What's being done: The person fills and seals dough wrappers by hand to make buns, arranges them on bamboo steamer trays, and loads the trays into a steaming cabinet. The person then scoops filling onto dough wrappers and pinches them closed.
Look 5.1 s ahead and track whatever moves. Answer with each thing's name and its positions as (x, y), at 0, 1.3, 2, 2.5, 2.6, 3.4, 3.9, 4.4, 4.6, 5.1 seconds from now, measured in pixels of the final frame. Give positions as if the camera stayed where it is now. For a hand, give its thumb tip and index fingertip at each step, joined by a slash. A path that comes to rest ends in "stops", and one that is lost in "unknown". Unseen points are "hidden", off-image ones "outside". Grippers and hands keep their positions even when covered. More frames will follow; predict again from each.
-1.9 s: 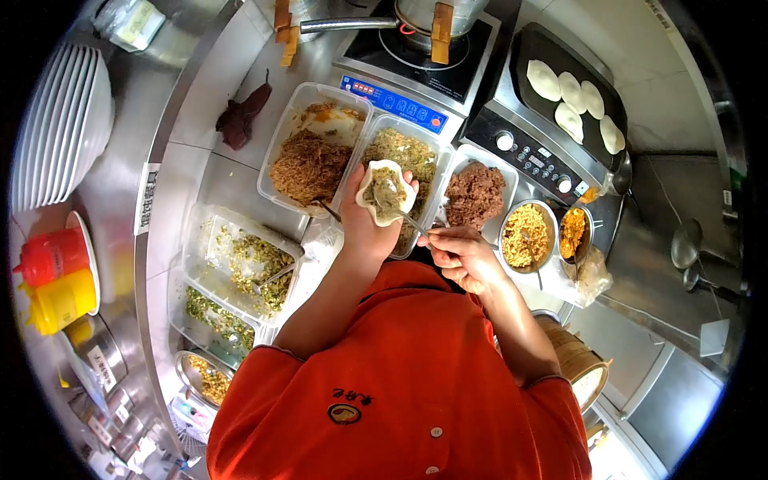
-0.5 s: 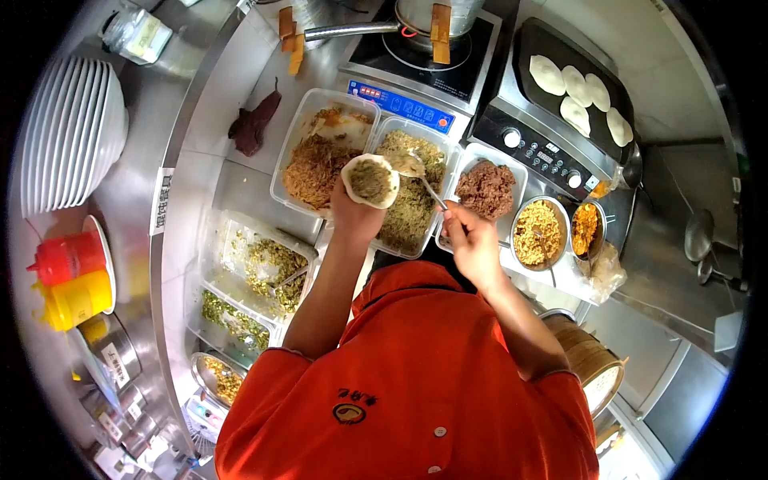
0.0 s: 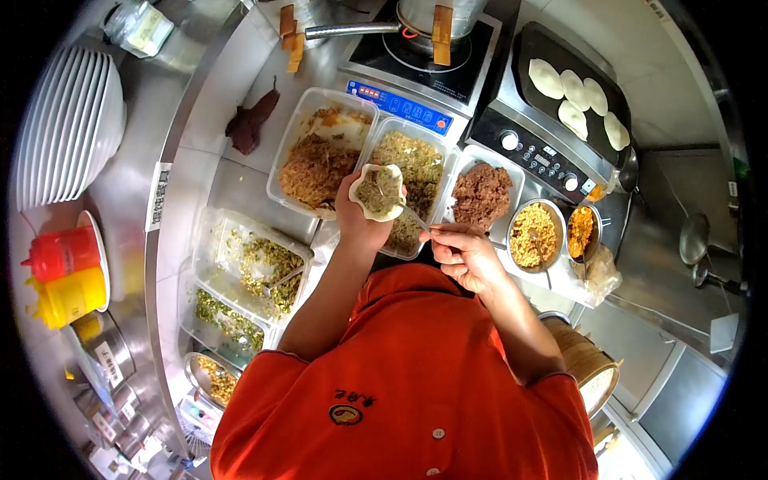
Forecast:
white dough wrapper / filled bun: (378, 191) (377, 180) (339, 188) (376, 205) (378, 208) (385, 227) (385, 236) (384, 238) (384, 241) (377, 237)
metal filling spoon: (409, 214) (409, 186) (418, 203) (413, 196) (412, 195) (401, 182) stops
left hand: (359, 172)/(377, 163) (355, 164)/(371, 154) (314, 176)/(330, 163) (401, 206)/(389, 179) (401, 207)/(393, 182) (366, 201)/(384, 196) (398, 238)/(392, 202) (402, 248)/(399, 216) (393, 239)/(390, 213) (388, 215)/(394, 220)
right hand: (435, 231)/(423, 236) (438, 217)/(432, 204) (444, 225)/(437, 215) (404, 211)/(402, 200) (409, 211)/(407, 202) (407, 225)/(408, 211) (414, 225)/(406, 220) (411, 226)/(407, 221) (408, 234)/(401, 227) (401, 236)/(397, 224)

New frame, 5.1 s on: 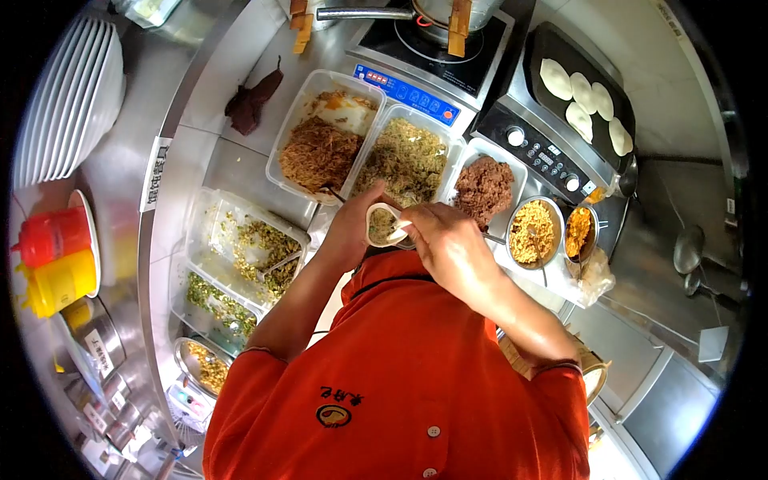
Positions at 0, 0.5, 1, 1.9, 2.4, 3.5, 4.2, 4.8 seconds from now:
white dough wrapper / filled bun: (385, 226) (384, 223) (380, 223) (386, 228) (390, 225) (350, 228) (367, 198) (361, 197)
left hand: (398, 204)/(402, 209) (386, 194)/(399, 203) (374, 186)/(396, 205) (377, 188)/(398, 215) (383, 186)/(397, 208) (327, 197)/(354, 205) (345, 174)/(368, 175) (328, 171)/(363, 168)
right hand: (411, 226)/(408, 213) (410, 220)/(404, 209) (405, 223)/(399, 209) (410, 219)/(407, 212) (417, 217)/(412, 212) (390, 170)/(389, 159) (384, 203)/(380, 193) (416, 192)/(418, 158)

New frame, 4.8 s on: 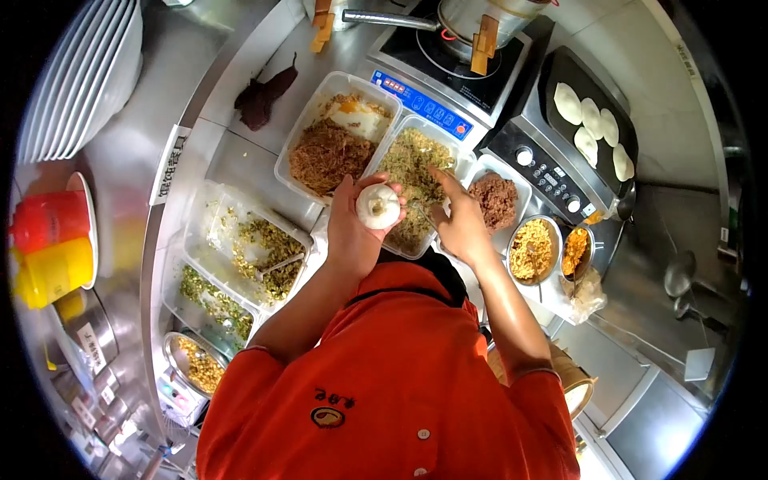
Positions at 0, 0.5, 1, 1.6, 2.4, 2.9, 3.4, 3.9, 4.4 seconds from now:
white dough wrapper / filled bun: (378, 206) (507, 304) (535, 432) (531, 429) (531, 429) (531, 429) hidden hidden hidden
metal filling spoon: (416, 222) (416, 222) (416, 222) (416, 222) (416, 222) (416, 222) (416, 222) (418, 214) (420, 206)
white dough wrapper / filled bun: (586, 145) (586, 145) (586, 145) (586, 145) (586, 145) (586, 145) (578, 143) (492, 177) (358, 231)
left hand: (348, 178)/(384, 178) (522, 259)/(540, 279) (536, 328)/(523, 341) (555, 354)/(541, 361) (499, 298)/(496, 272) (474, 216)/(476, 203) (440, 231)/(437, 222) (435, 197)/(460, 195) (339, 211)/(367, 195)
right hand: (431, 206)/(436, 172) (511, 324)/(525, 311) (540, 429)/(543, 434) (551, 409)/(556, 413) (511, 342)/(519, 327) (583, 217)/(591, 209) (581, 142)/(596, 136) (507, 223)/(507, 212) (438, 226)/(439, 211)

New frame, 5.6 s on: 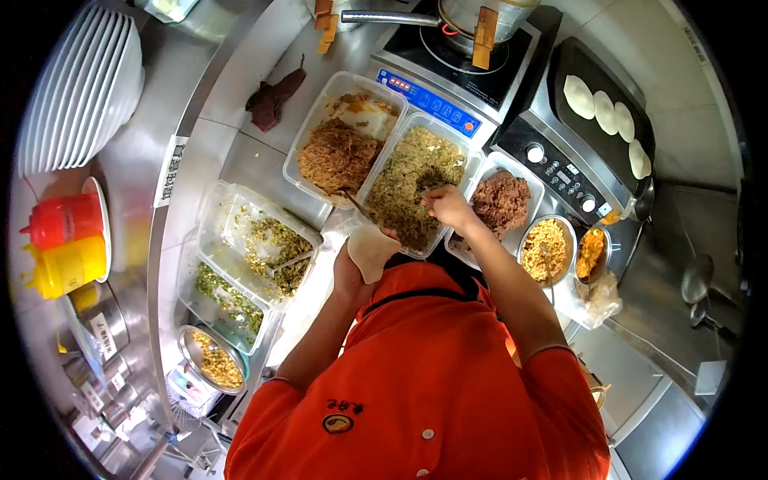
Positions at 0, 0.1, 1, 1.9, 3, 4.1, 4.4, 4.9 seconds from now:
metal filling spoon: (424, 194) (426, 198) (439, 212) (420, 229) (437, 197) (425, 220) (437, 200) (420, 199)
white dough wrapper / filled bun: (371, 251) (370, 247) (415, 177) (400, 200) (353, 208) (400, 194) (367, 197) (397, 227)
left hand: (356, 233)/(381, 227) (350, 229)/(374, 220) (388, 155)/(410, 145) (371, 174)/(401, 166) (328, 196)/(347, 178) (372, 168)/(393, 164) (344, 182)/(363, 170) (377, 204)/(397, 196)
right hand: (427, 201)/(424, 199) (434, 200)/(428, 204) (458, 244)/(448, 232) (450, 248)/(437, 255) (446, 208)/(443, 213) (452, 241)/(437, 245) (449, 216)/(441, 208) (427, 226)/(430, 211)

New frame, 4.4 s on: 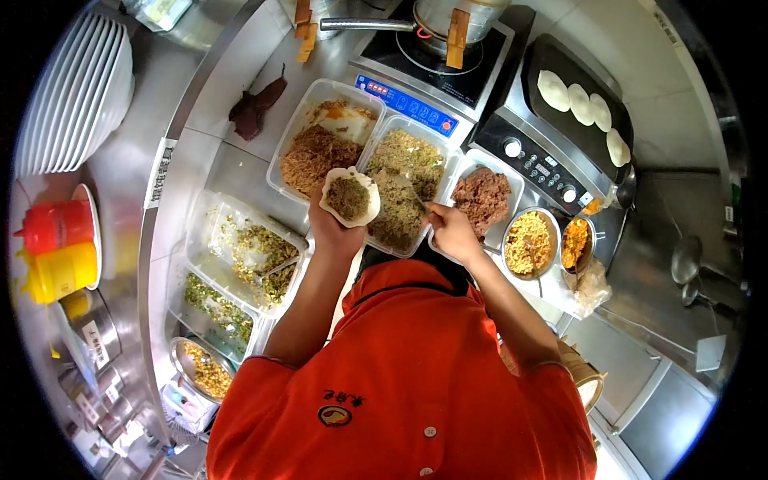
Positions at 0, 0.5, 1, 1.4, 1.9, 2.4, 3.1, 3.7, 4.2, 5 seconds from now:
metal filling spoon: (418, 198) (397, 199) stops
white dough wrapper / filled bun: (349, 197) (380, 224) (386, 233) (388, 239) (385, 244) (381, 237) (378, 230) (379, 233) (373, 235) (377, 245)
left hand: (326, 183)/(343, 170) (358, 203)/(377, 194) (376, 204)/(390, 202) (379, 208)/(397, 211) (379, 209)/(401, 215) (368, 201)/(389, 215) (373, 201)/(388, 213) (364, 198)/(387, 211) (344, 193)/(375, 208) (371, 212)/(388, 232)
right hand: (430, 213)/(423, 206) (407, 220)/(410, 206) (408, 225)/(409, 213) (407, 231)/(405, 223) (405, 237)/(403, 227) (405, 240)/(402, 230) (398, 227)/(394, 218) (398, 230)/(394, 211) (394, 228)/(390, 215) (398, 242)/(395, 236)

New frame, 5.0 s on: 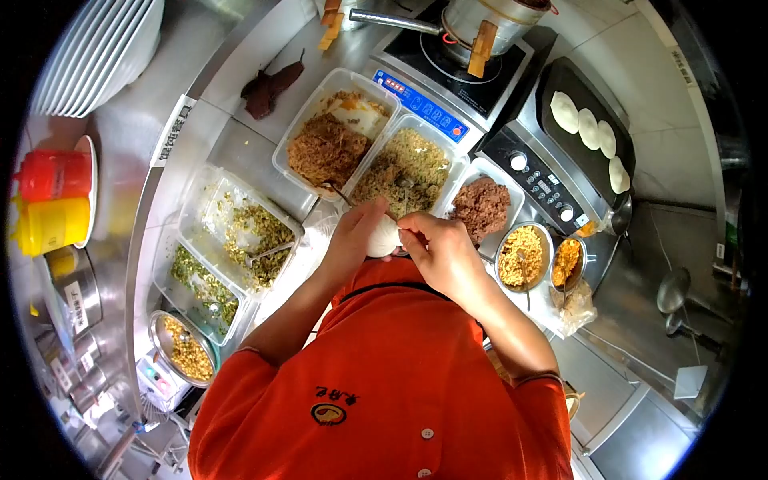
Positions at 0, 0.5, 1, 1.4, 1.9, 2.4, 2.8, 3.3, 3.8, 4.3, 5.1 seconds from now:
white dough wrapper / filled bun: (383, 236) (384, 248) (356, 254) (311, 247) (346, 216) (370, 211) (376, 206) (548, 398) (560, 424) (569, 429) hidden
left hand: (380, 203)/(393, 226) (381, 209)/(399, 232) (348, 227)/(365, 240) (296, 222)/(324, 227) (334, 191)/(358, 196) (353, 185)/(376, 188) (345, 168)/(389, 179) (527, 304)/(534, 326) (539, 363)/(526, 374) (488, 325)/(480, 337) (395, 210)/(399, 199)
right hand: (406, 235)/(403, 229) (410, 259)/(407, 249) (390, 259)/(379, 240) (384, 196)/(381, 188) (381, 223)/(377, 211) (401, 215)/(403, 193) (407, 229)/(420, 182) (526, 382)/(546, 372) (553, 413)/(564, 413) (497, 367)/(510, 359) (621, 174)/(634, 182)

